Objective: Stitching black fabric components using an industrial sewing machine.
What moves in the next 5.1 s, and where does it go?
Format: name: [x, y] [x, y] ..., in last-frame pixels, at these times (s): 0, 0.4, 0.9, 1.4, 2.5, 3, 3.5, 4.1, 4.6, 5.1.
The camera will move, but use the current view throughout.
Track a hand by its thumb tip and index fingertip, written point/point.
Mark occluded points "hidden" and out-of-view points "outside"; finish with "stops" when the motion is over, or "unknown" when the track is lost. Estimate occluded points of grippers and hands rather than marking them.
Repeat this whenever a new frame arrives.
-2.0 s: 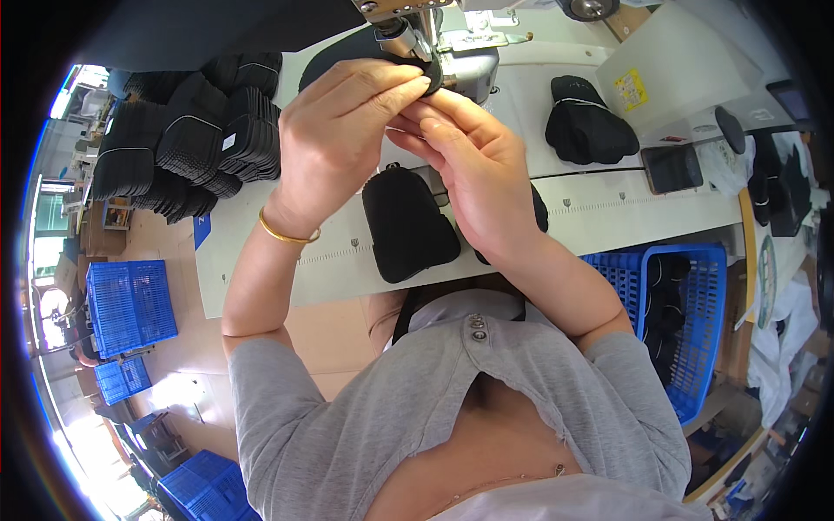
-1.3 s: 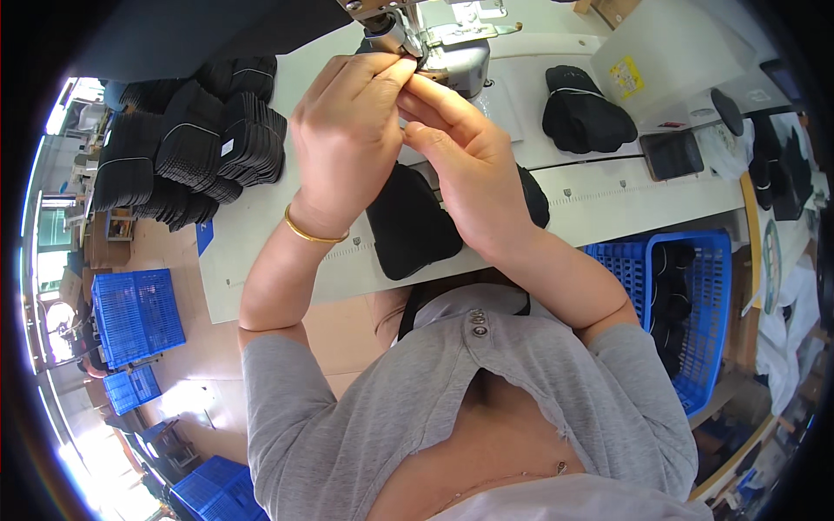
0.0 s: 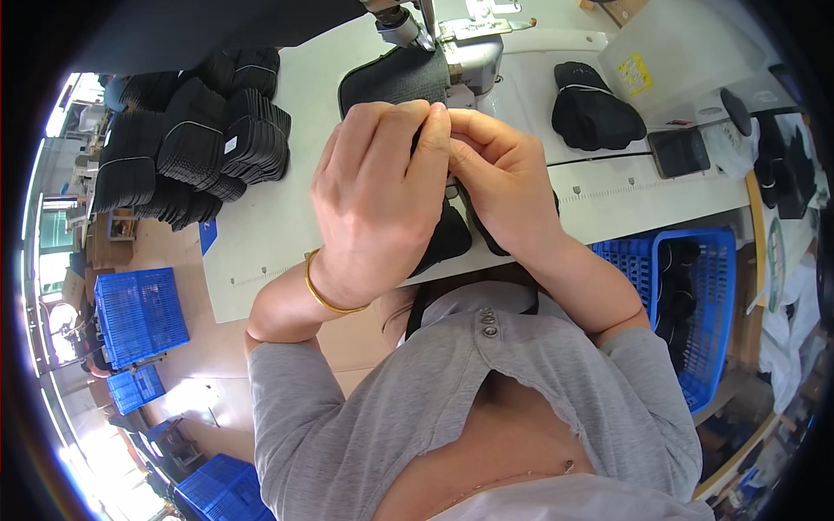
black fabric piece: [391, 82] [396, 56] [389, 69] [441, 79] hidden hidden hidden hidden hidden hidden
black fabric piece: [446, 237] [446, 237] [446, 237] [446, 237] [387, 183] [384, 165] [381, 141] [387, 83] [408, 82] [411, 54]
left hand: [423, 144]/[434, 108] [416, 102]/[440, 73] [413, 130]/[411, 80] [398, 65]/[403, 57] [386, 160]/[388, 136] [347, 146]/[338, 120] [357, 110]/[344, 83] [369, 36]/[372, 35] [348, 65]/[326, 34] [406, 104]/[428, 81]
right hand: [436, 137]/[412, 124] [441, 104]/[414, 93] [438, 96]/[414, 88] [505, 156]/[524, 119] [539, 136]/[537, 119] [467, 193]/[471, 182] [471, 160]/[462, 147] [455, 92]/[435, 105] [456, 102]/[440, 117] [426, 113]/[419, 131]

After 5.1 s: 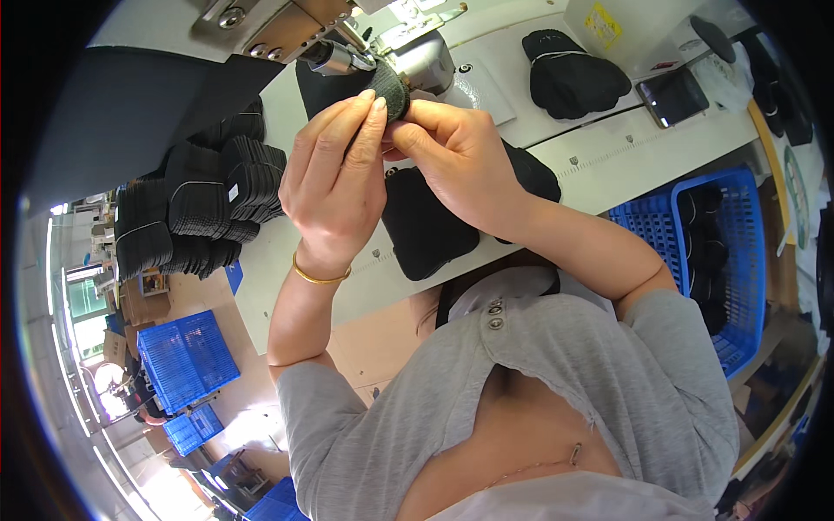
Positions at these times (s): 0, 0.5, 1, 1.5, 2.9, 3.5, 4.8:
black fabric piece: [345, 83] [342, 86] [331, 78] [315, 80] [361, 100] [340, 95] [297, 77]
left hand: [369, 125]/[378, 99] [355, 136]/[365, 104] [352, 123]/[360, 86] [356, 118]/[365, 83] [387, 148]/[394, 107] [379, 126]/[393, 90] [346, 125]/[365, 83]
right hand: [390, 127]/[392, 145] [377, 141]/[358, 147] [367, 131]/[340, 112] [375, 122]/[347, 109] [422, 130]/[396, 137] [417, 111]/[389, 113] [374, 136]/[346, 98]

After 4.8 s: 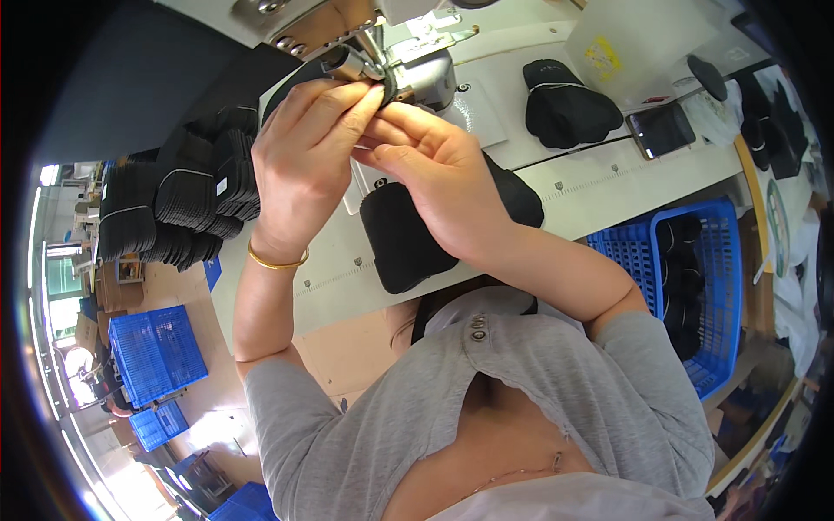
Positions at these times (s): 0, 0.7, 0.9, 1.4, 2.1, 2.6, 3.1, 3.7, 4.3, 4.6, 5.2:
black fabric piece: [306, 76] [324, 77] [327, 75] [349, 110] [339, 91] [370, 128] hidden hidden hidden hidden hidden
black fabric piece: [403, 240] [403, 240] [403, 240] [403, 240] [403, 240] [403, 240] [403, 240] [389, 241] [345, 234] [350, 214] [320, 131]
left hand: [347, 129]/[372, 90] [370, 122]/[382, 89] [367, 113]/[381, 90] [351, 166]/[362, 125] [387, 145]/[391, 103] [388, 154]/[380, 110] [287, 49]/[297, 41] [405, 225]/[373, 197] [336, 182]/[326, 160] [335, 182]/[320, 156] [329, 83]/[330, 79]
right hand: [374, 143]/[351, 103] [391, 147]/[362, 111] [396, 141]/[369, 110] [392, 154]/[372, 134] [397, 132]/[371, 127] [411, 133]/[393, 135] [460, 201]/[476, 157] [492, 171]/[495, 156] [449, 212]/[451, 202] [450, 212]/[448, 197] [425, 127]/[407, 137]

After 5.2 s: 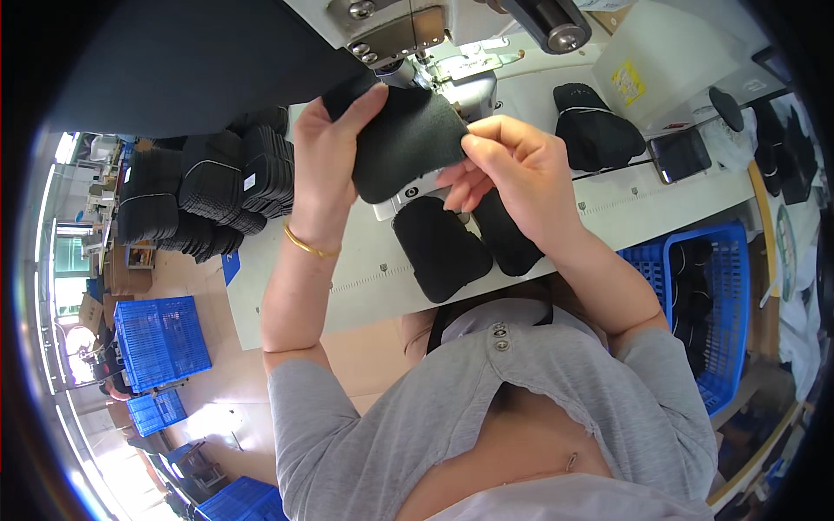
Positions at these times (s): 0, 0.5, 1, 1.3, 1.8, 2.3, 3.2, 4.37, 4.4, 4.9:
black fabric piece: [401, 138] [397, 126] [426, 130] [449, 103] [437, 101] [413, 89] [461, 121] [460, 133] [459, 133] [441, 120]
left hand: [374, 89]/[374, 84] [374, 73]/[374, 72] [348, 90]/[332, 83] [420, 137]/[431, 118] [395, 143]/[421, 114] [397, 134]/[418, 99] [407, 106]/[414, 91] [441, 176]/[452, 141] [443, 177]/[453, 140] [433, 139]/[448, 114]
right hand: [467, 141]/[449, 149] [459, 118]/[439, 131] [455, 129]/[437, 141] [444, 167]/[422, 147] [415, 180]/[396, 138] [411, 168]/[397, 116] [409, 159]/[404, 166] [468, 165]/[438, 160] [469, 164]/[439, 159] [459, 139]/[428, 138]

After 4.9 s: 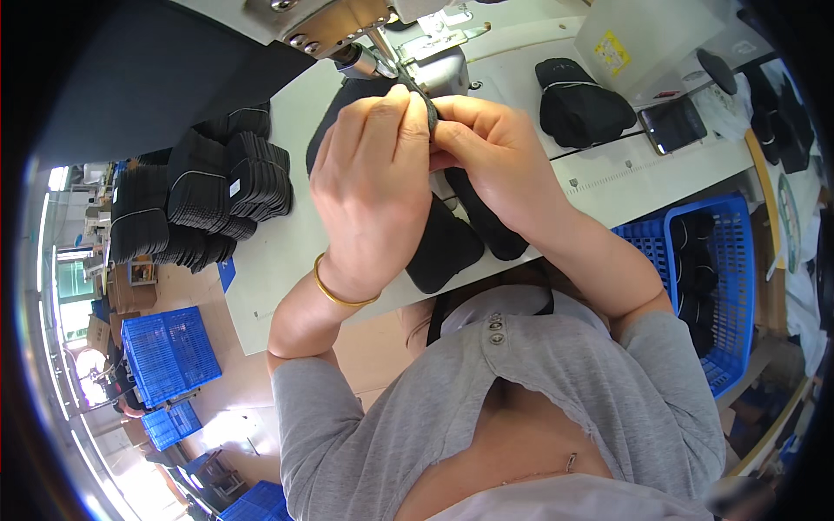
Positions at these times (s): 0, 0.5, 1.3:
black fabric piece: [358, 99] [350, 99] [325, 80]
left hand: [404, 126]/[416, 98] [396, 137]/[406, 109] [370, 122]/[389, 88]
right hand: [430, 123]/[398, 125] [419, 130]/[392, 139] [388, 134]/[361, 107]

